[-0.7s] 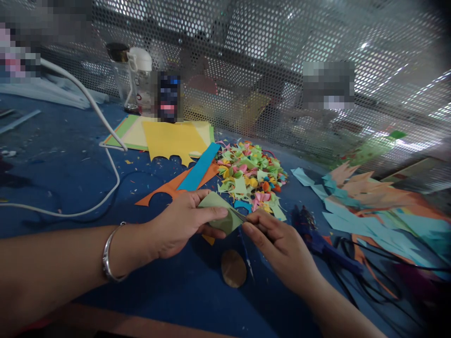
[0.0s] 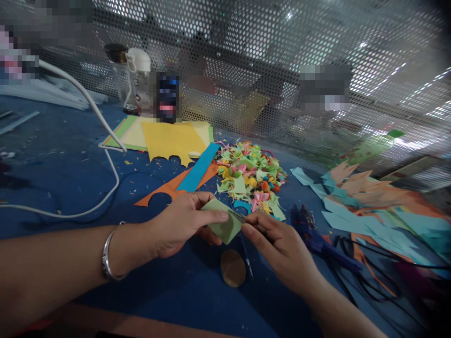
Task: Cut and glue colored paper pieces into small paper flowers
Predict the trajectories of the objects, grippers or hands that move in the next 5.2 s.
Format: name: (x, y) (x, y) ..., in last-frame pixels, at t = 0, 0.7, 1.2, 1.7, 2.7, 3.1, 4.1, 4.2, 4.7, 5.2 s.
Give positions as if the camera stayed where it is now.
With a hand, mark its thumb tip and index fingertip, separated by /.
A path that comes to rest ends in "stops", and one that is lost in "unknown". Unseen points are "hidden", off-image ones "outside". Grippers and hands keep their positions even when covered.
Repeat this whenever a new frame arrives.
light green paper piece: (223, 220) (224, 222) (226, 224) (228, 227) (229, 227) (231, 233) (232, 231) (234, 235) (234, 242) (234, 246)
left hand: (239, 215)/(222, 216) (240, 216)/(223, 217) (239, 217)/(233, 220) (241, 219)/(231, 224) (240, 214)/(234, 220) (244, 220)/(236, 229) (240, 218)/(230, 227) (240, 218)/(229, 227) (242, 219)/(230, 231) (246, 224)/(227, 233)

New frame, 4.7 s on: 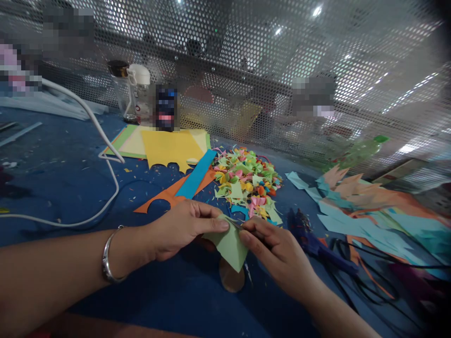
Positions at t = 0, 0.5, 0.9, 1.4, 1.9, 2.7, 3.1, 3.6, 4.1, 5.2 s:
light green paper piece: (230, 243) (230, 247) (228, 253) (228, 258) (225, 264) (172, 215) stops
small metal snips: (237, 224) (236, 226) (236, 228) (235, 228) (235, 228) hidden hidden (253, 222) (253, 224) hidden
thin green paper strip: hidden hidden hidden hidden hidden (233, 243) (233, 243) (236, 226) (230, 242) hidden
left hand: (238, 223)/(227, 235) (241, 228)/(225, 237) (240, 232)/(225, 240) (240, 243)/(225, 237) (240, 240)/(221, 238) (193, 200)/(191, 196) (229, 244)/(226, 239) (240, 221)/(235, 222) (236, 215)/(230, 213) (227, 239)/(231, 227)
right hand: (240, 231)/(243, 247) (239, 232)/(242, 248) (237, 234)/(241, 249) (237, 235)/(240, 246) (236, 234)/(238, 245) (248, 222)/(250, 228) (250, 214)/(254, 220) (242, 221)/(250, 226) (248, 228)/(262, 235) (243, 226)/(240, 228)

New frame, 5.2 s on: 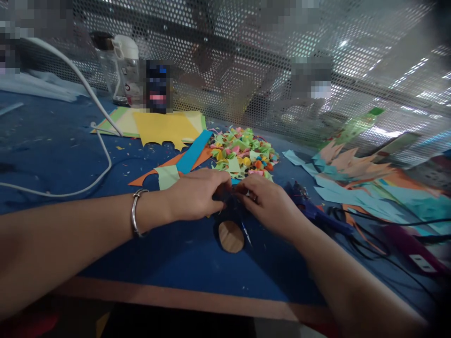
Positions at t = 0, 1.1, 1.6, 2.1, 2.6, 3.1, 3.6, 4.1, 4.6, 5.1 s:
left hand: (223, 204)/(228, 194) (236, 178)/(234, 175) (237, 177)/(235, 173) (239, 175)/(235, 170) (240, 175)/(232, 166) (240, 189)/(238, 166) (240, 191)/(237, 168) (239, 190)/(235, 172) (242, 192)/(237, 172) (244, 194)/(241, 174)
right hand: (240, 194)/(237, 197) (243, 189)/(240, 187) (233, 197)/(221, 199) (240, 185)/(239, 187) (240, 187)/(240, 188) (238, 184)/(240, 187) (237, 184)/(242, 185) (239, 183)/(247, 178) (240, 183)/(246, 175) (240, 183)/(245, 174)

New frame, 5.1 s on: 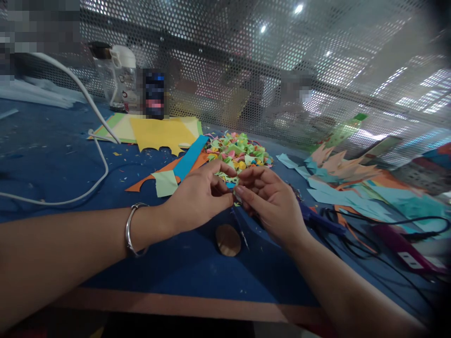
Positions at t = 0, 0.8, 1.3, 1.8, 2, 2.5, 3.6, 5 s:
thin blue pen-like tool: (239, 228) (239, 228) (239, 228) (239, 228) (239, 228) (240, 217) (232, 195) (234, 199)
thin green paper strip: (232, 187) (233, 187) (234, 188) (234, 189) (231, 186) (223, 183) (222, 199) (221, 205)
left hand: (240, 197)/(236, 179) (239, 198)/(237, 176) (238, 199)/(235, 178) (237, 199)/(234, 178) (235, 196)/(231, 177) (224, 178)/(218, 169) (229, 205)/(225, 193) (228, 203)/(229, 201)
right hand: (235, 187)/(240, 179) (236, 186)/(240, 178) (237, 185)/(240, 178) (238, 185)/(240, 179) (238, 185)/(241, 179) (236, 208)/(237, 211) (240, 202)/(240, 205) (237, 206)/(235, 210)

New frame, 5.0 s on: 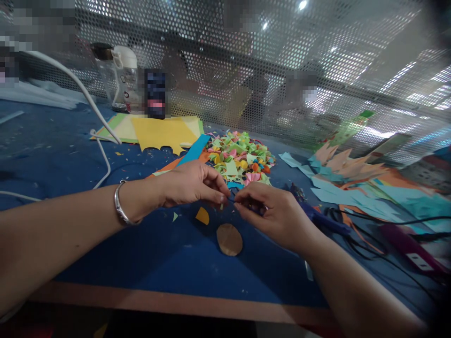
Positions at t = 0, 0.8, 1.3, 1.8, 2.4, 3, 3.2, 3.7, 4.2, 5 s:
thin blue pen-like tool: (235, 198) (235, 201) (235, 200) (236, 200) (236, 201) (250, 203) (252, 204) (254, 202) (256, 201) (251, 202)
thin green paper strip: (222, 204) (225, 203) (225, 201) (226, 203) (225, 189) (225, 179) (226, 178) (226, 180) (231, 198) (226, 198)
left hand: (229, 202)/(230, 200) (238, 186)/(238, 186) (233, 190)/(233, 192) (233, 197)/(229, 197) (229, 201)/(236, 197) (231, 191)/(239, 187) (234, 190)/(240, 186) (235, 192)/(237, 188) stops
right hand: (238, 205)/(236, 209) (241, 207)/(238, 212) (239, 206)/(236, 210) (240, 205)/(235, 210) (241, 206)/(237, 211) (239, 203)/(237, 196) (240, 200)/(236, 199) (239, 203)/(231, 206) (242, 193)/(239, 195) (237, 200)/(237, 208)

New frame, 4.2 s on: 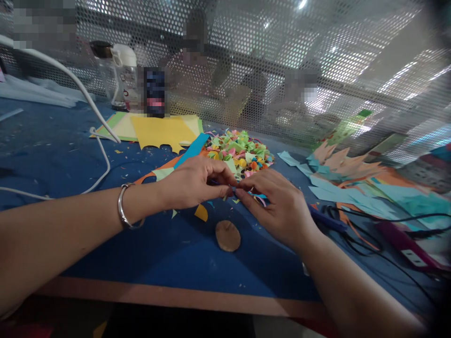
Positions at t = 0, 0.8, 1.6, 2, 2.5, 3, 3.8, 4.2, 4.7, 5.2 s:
thin blue pen-like tool: (254, 197) (249, 199) (236, 198) (247, 197) (243, 200) (251, 196) (247, 192) (252, 196) stops
thin green paper strip: (229, 194) (225, 195) (224, 189) (221, 177) (223, 175) (232, 182) (233, 191) (230, 184) (225, 177) (231, 183)
left hand: (234, 193)/(235, 189) (232, 191)/(236, 187) (225, 202)/(233, 198) (230, 187)/(230, 183) (235, 185)/(234, 180) (236, 187)/(240, 174) (236, 198)/(236, 175) (238, 194)/(235, 186) (234, 196)/(236, 182) (235, 193)/(239, 181)
right hand: (240, 190)/(237, 192) (235, 197)/(236, 205) (233, 199)/(235, 210) (234, 197)/(236, 189) (235, 196)/(231, 199) (241, 191)/(232, 187) (243, 191)/(233, 190) stops

